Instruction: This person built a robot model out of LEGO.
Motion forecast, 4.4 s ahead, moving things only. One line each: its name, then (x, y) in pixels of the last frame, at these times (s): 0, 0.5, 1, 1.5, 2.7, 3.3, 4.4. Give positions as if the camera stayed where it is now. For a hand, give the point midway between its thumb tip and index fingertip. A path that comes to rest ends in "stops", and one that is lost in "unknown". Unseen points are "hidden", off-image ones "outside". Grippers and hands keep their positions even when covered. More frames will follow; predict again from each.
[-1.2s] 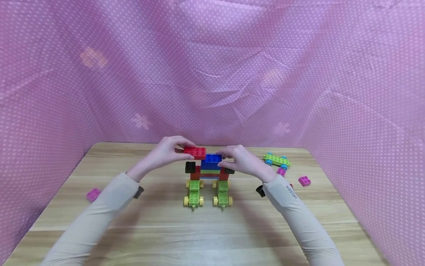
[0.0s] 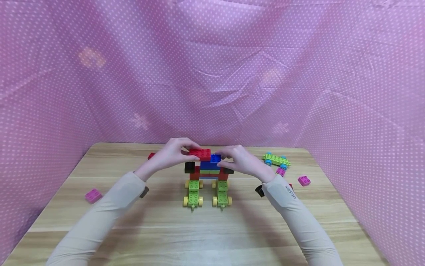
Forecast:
right hand: (212, 160) (212, 160) (211, 158) (210, 159) (212, 160) (212, 160) (230, 156)

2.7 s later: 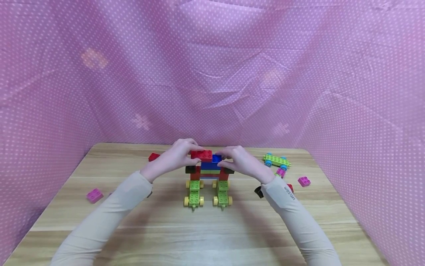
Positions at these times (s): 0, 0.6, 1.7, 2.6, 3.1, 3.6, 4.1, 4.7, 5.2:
red 2x4 LEGO brick: hidden hidden hidden (284, 189) (283, 188) (283, 191) (276, 186) (258, 165) (240, 156)
left hand: (200, 156) (200, 155) (191, 155) stops
right hand: (212, 160) (212, 160) (231, 156) (276, 177) (281, 187) (281, 192) (276, 186) (258, 166) (239, 157)

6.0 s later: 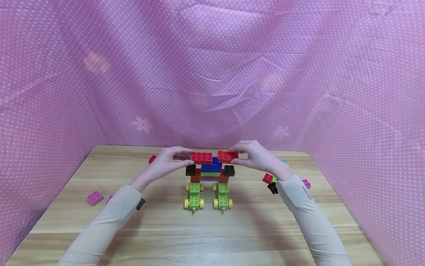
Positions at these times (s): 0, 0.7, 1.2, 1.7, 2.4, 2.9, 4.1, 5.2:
right hand: (226, 158) (222, 158) (220, 158) (219, 159) (217, 160) (217, 160) (216, 161) (224, 160)

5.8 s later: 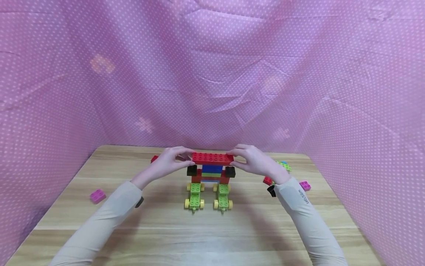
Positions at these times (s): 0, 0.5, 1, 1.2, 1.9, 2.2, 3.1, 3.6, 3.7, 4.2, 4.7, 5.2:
red 2x4 LEGO brick: (155, 159) (155, 159) (155, 159) (155, 159) (161, 163) (160, 165) (161, 159) (170, 145) (172, 144) (191, 139) (207, 142) (213, 146)
left hand: (192, 159) (182, 155) (171, 156) (167, 158) (160, 164) (155, 166) (154, 163) (162, 147) (164, 147) (180, 144) (196, 148) (203, 151)

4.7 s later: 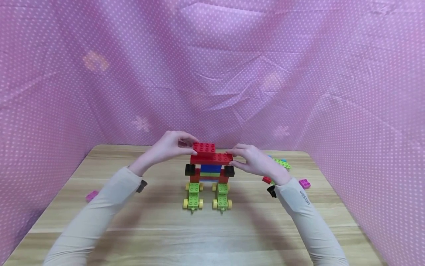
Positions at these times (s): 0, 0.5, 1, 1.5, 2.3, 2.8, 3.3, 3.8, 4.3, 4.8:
red 2x4 LEGO brick: (204, 149) (211, 152) stops
left hand: (194, 148) (201, 151) (203, 153) stops
right hand: (224, 159) (224, 159) (224, 159) (218, 154) stops

